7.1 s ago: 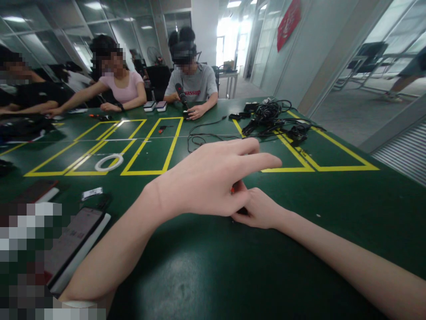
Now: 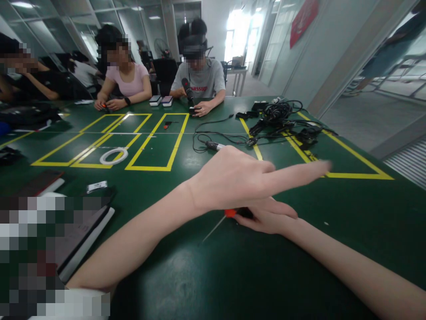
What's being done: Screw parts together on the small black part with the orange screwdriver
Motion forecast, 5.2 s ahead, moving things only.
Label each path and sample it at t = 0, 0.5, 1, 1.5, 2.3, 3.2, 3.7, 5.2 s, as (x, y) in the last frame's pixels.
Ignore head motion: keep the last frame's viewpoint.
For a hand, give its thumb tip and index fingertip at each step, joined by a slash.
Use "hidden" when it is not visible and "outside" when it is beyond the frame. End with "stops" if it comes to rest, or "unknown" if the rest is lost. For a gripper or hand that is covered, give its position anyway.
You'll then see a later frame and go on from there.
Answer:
orange and black screwdriver: hidden (208, 213) (210, 199) (258, 179) (253, 181) (251, 180) (251, 178) (254, 187)

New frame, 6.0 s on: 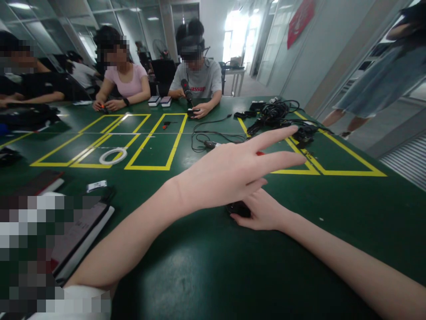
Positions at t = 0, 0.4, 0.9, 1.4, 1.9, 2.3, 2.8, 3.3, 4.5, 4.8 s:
orange and black screwdriver: (259, 155) (248, 187) hidden hidden hidden (247, 189) stops
left hand: (256, 171)/(296, 164) (258, 175)/(286, 166) (259, 172)/(287, 169) (259, 174)/(285, 169) (258, 177)/(294, 167) (259, 179)/(298, 165) (258, 177)/(298, 165) (257, 179)/(294, 171) (258, 182)/(291, 172) (257, 179)/(291, 171)

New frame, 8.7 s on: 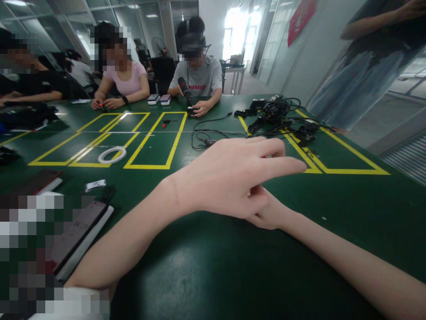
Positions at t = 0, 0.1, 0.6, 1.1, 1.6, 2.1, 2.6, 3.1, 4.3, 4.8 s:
orange and black screwdriver: (250, 190) (250, 189) hidden hidden hidden hidden hidden hidden hidden (262, 182)
left hand: (258, 182)/(296, 173) (259, 180)/(296, 172) (260, 180)/(295, 173) (258, 179)/(294, 171) (258, 176)/(297, 169) (261, 178)/(299, 168) (261, 176)/(298, 166) (258, 173)/(299, 161) (260, 175)/(303, 166) (292, 190)/(307, 197)

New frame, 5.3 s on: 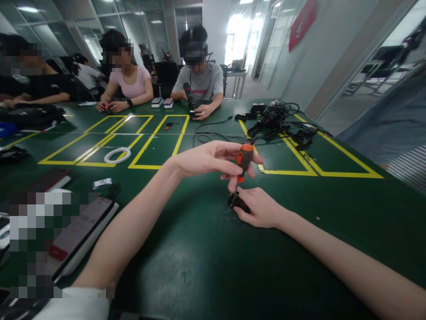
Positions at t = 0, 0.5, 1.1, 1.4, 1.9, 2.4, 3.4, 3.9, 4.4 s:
orange and black screwdriver: (242, 169) (236, 174) (246, 177) (247, 177) (252, 180) (254, 182) (256, 183) (257, 180) (260, 178)
small black part: (237, 204) (237, 206) (231, 205) (231, 205) (224, 206) stops
left hand: (247, 171)/(263, 168) (251, 194)/(237, 182) (259, 196)/(243, 183) (233, 219)/(243, 186) (232, 216)/(235, 206) (233, 217)/(230, 206) (232, 219)/(230, 206) (234, 218)/(231, 206) (233, 217)/(228, 209)
right hand: (234, 207)/(234, 204) (235, 210)/(233, 206) (233, 193)/(240, 199) (236, 193)/(238, 200) (239, 194)/(235, 203) (240, 196)/(239, 199) (242, 198)/(243, 199) (246, 196)/(239, 195) (246, 194)/(240, 192)

